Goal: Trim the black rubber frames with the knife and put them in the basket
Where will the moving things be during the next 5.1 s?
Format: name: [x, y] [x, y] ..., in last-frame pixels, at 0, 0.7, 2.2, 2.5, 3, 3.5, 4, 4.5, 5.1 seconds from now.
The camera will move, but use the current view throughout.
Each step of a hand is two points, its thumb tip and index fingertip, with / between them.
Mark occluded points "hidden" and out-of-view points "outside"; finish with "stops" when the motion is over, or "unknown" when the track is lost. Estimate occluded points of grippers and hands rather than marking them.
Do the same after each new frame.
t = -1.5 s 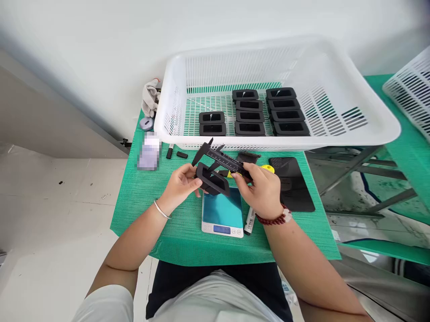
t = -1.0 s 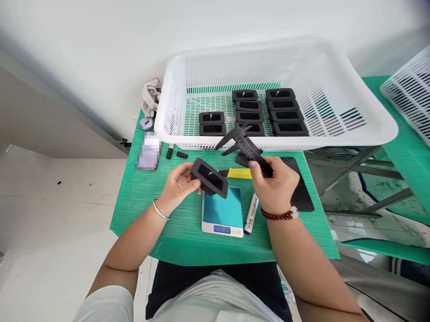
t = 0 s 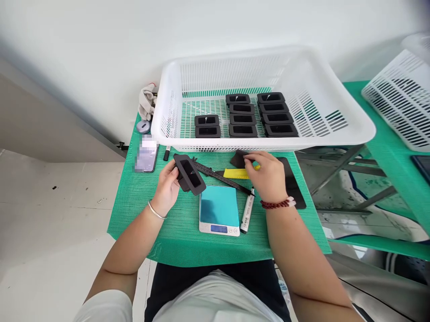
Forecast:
black rubber frame: [189, 174] [201, 187] [188, 175] [190, 176] [199, 181] [197, 182] [194, 178] [198, 183] [197, 180]
folded dark sandpaper: [240, 159] [224, 175] [198, 193] [212, 179] [208, 183] [207, 184] [212, 173] [207, 185] [219, 172]
left hand: [177, 168]/[183, 162] [199, 182]/[195, 179] [193, 168]/[178, 176] [189, 169]/[176, 176] [205, 176]/[187, 181] [204, 178]/[186, 183] [197, 174]/[181, 180] [205, 177]/[187, 182] [204, 178]/[185, 182]
right hand: [247, 160]/[241, 158] [219, 174]/[223, 175] [204, 188]/[206, 196] [214, 175]/[213, 183] [209, 182]/[208, 188] [208, 183]/[209, 189] [218, 172]/[215, 179] [208, 185]/[208, 187] [223, 174]/[221, 180]

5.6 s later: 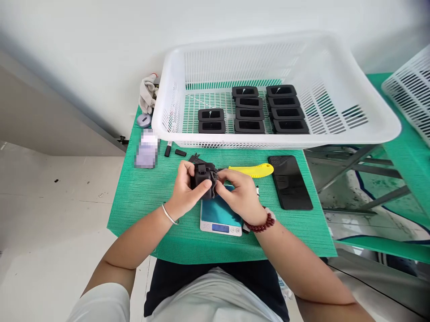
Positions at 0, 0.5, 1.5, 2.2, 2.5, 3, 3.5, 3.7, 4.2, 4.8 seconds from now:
black rubber frame: [202, 179] [203, 169] [201, 183] [198, 179] [199, 183] [201, 182] [197, 181] [199, 184] [197, 177] [201, 183]
folded dark sandpaper: [214, 182] [226, 166] [214, 181] [216, 179] [214, 186] [232, 164] [213, 183] [214, 186] [223, 168] [217, 181]
left hand: [211, 181]/[192, 175] [209, 181]/[199, 161] [210, 181]/[206, 175] [200, 173]/[200, 171] [206, 178]/[203, 177] [205, 176]/[204, 175] [202, 175]/[200, 175] [206, 179]/[203, 179] [197, 170]/[195, 170] [216, 189]/[208, 170]
right hand: [215, 181]/[216, 186] [228, 168]/[224, 170] [220, 179]/[218, 181] [217, 178]/[215, 183] [214, 188]/[214, 187] [235, 164]/[231, 172] [214, 185]/[214, 185] [213, 190]/[215, 189] [228, 168]/[227, 174] [217, 178]/[215, 176]

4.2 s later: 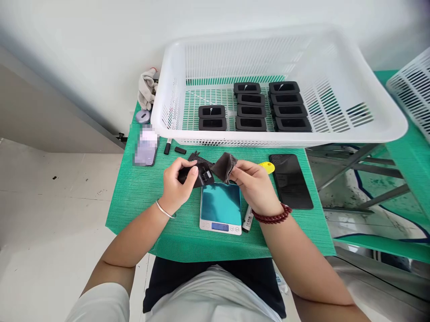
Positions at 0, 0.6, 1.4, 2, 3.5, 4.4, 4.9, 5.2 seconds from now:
black rubber frame: [197, 175] [201, 181] [205, 176] [202, 180] [201, 180] [207, 178] [204, 182] [201, 183]
folded dark sandpaper: [224, 166] [217, 180] [223, 174] [214, 182] [213, 184] [229, 169] [215, 173] [212, 175]
left hand: [197, 168]/[195, 168] [217, 188]/[208, 168] [209, 182]/[206, 164] [208, 179]/[205, 168] [202, 173]/[203, 165] [210, 176]/[213, 165] [205, 168]/[197, 179] [198, 165]/[189, 178]
right hand: [229, 166]/[228, 172] [218, 176]/[215, 175] [225, 169]/[222, 172] [213, 179]/[213, 182] [213, 177]/[212, 183] [235, 163]/[227, 167] [218, 173]/[215, 178] [217, 176]/[214, 180]

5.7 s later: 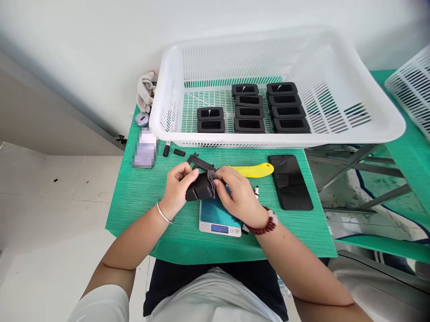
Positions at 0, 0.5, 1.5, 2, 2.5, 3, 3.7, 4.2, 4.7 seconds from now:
black rubber frame: [200, 187] [200, 188] [189, 167] [185, 165] [186, 164] [195, 170] stops
folded dark sandpaper: [212, 179] [211, 181] [228, 155] stops
white marker pen: [257, 193] [257, 193] [251, 205] [288, 217] [287, 208] [246, 209] [236, 192] [254, 202] [242, 199]
left hand: [199, 169]/[185, 182] [198, 169]/[184, 183] [182, 162]/[186, 158] [183, 162]/[183, 157] [181, 159]/[186, 156] [202, 177]/[190, 165] [195, 174]/[188, 164] [195, 171]/[188, 160] [198, 172]/[191, 163]
right hand: [215, 180]/[214, 185] [215, 181]/[213, 187] [242, 212]/[246, 212] [282, 223]/[272, 206] [266, 202]/[275, 190] [219, 182]/[226, 183] [218, 177]/[224, 170] [223, 181]/[228, 179] [217, 177]/[221, 177]

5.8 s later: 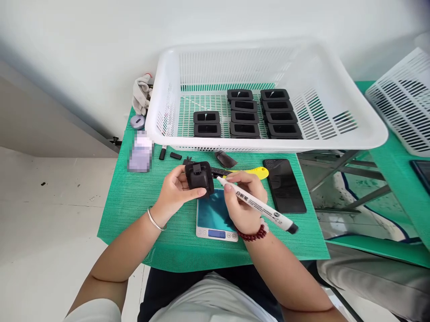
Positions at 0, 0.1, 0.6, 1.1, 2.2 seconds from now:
white marker pen: [256, 204] [252, 205] [240, 195] [248, 192] [250, 220]
left hand: [205, 193]/[195, 173] [206, 193]/[195, 174] [200, 184]/[190, 168] [198, 181]/[193, 171] [194, 177]/[188, 166]
right hand: [225, 184]/[228, 181] [221, 186]/[226, 185] [224, 180]/[223, 171] [233, 176]/[236, 168] [255, 212]/[243, 198]

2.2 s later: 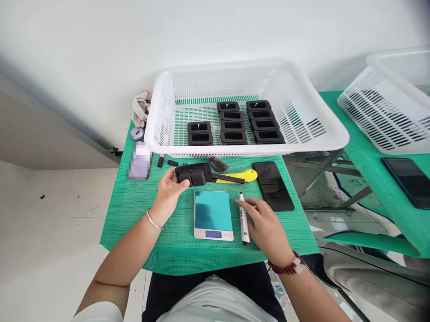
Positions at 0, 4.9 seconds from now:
black rubber frame: [193, 174] [197, 139]

